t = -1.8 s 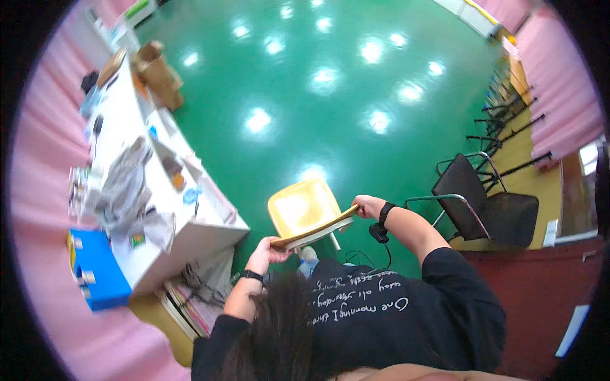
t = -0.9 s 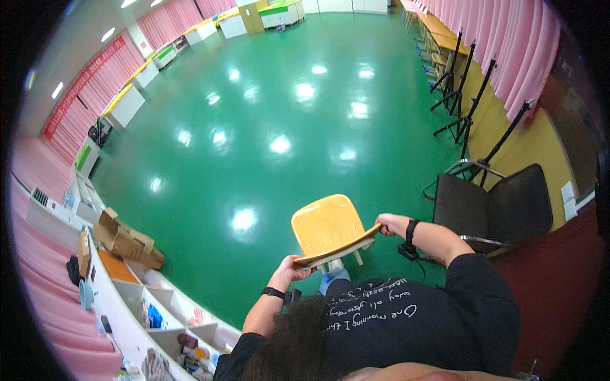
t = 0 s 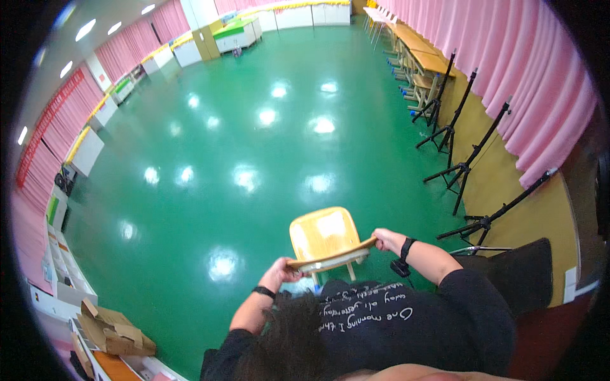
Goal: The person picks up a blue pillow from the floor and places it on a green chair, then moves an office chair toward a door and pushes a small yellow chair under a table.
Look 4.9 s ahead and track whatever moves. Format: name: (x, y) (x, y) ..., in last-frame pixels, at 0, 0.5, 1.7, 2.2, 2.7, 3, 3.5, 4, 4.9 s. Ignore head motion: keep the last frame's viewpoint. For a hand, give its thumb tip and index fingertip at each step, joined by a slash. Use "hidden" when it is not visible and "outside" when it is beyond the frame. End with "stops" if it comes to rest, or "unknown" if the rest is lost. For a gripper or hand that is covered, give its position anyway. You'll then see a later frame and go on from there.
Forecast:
small yellow wooden chair: (326, 242) (318, 176) (336, 83) (346, 65) (351, 53) (353, 46) (355, 40) (355, 34) (360, 28)
left hand: (295, 260)/(304, 263) (295, 189)/(302, 191) (321, 84)/(325, 86) (333, 66)/(337, 68) (341, 53)/(344, 55) (342, 46)/(345, 48) (345, 39)/(348, 41) (346, 33)/(348, 35) (352, 27)/(354, 29)
right hand: (372, 235)/(374, 237) (361, 173)/(363, 174) (363, 87)/(365, 86) (370, 68)/(371, 67) (373, 56)/(373, 55) (372, 49)/(372, 49) (372, 43)/(372, 43) (370, 36)/(370, 36) (372, 30)/(373, 30)

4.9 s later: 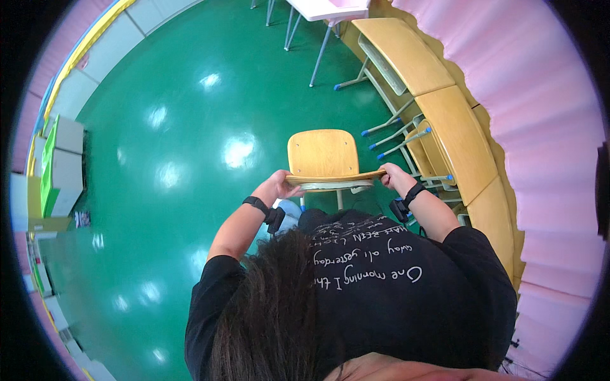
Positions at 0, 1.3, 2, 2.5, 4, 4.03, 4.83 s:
small yellow wooden chair: (325, 163) (316, 87) (299, 74) (317, 68) (366, 58) (366, 61) (364, 66)
left hand: (292, 175)/(302, 180) (293, 88)/(295, 96) (280, 74)/(277, 75) (296, 64)/(297, 69) (342, 48)/(340, 55) (341, 50)/(339, 56) (334, 55)/(334, 61)
right hand: (380, 168)/(382, 170) (350, 125)/(354, 129) (323, 117)/(323, 117) (337, 112)/(337, 112) (375, 92)/(373, 93) (372, 94)/(370, 95) (358, 94)/(356, 100)

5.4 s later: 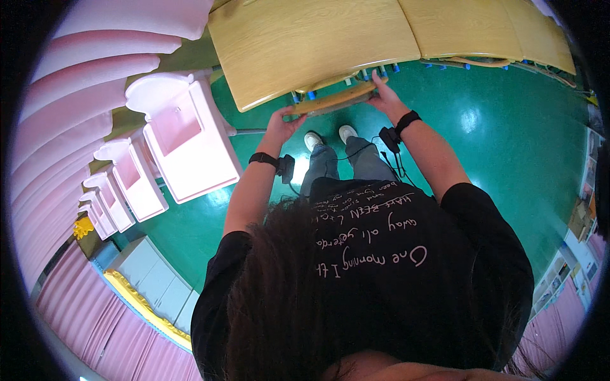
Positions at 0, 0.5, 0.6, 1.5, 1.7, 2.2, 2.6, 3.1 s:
left hand: (291, 111)/(296, 108) (288, 97)/(288, 94) (287, 98)/(286, 97) (361, 165)/(367, 160) (389, 215)/(398, 212) (392, 250)/(397, 246) (390, 248)/(395, 241) (354, 235)/(349, 217)
right hand: (372, 76)/(366, 79) (364, 64)/(363, 64) (364, 68)/(363, 68) (465, 201)/(463, 197) (486, 231)/(486, 226) (382, 293)/(384, 280) (385, 286)/(391, 268) (408, 262)/(405, 221)

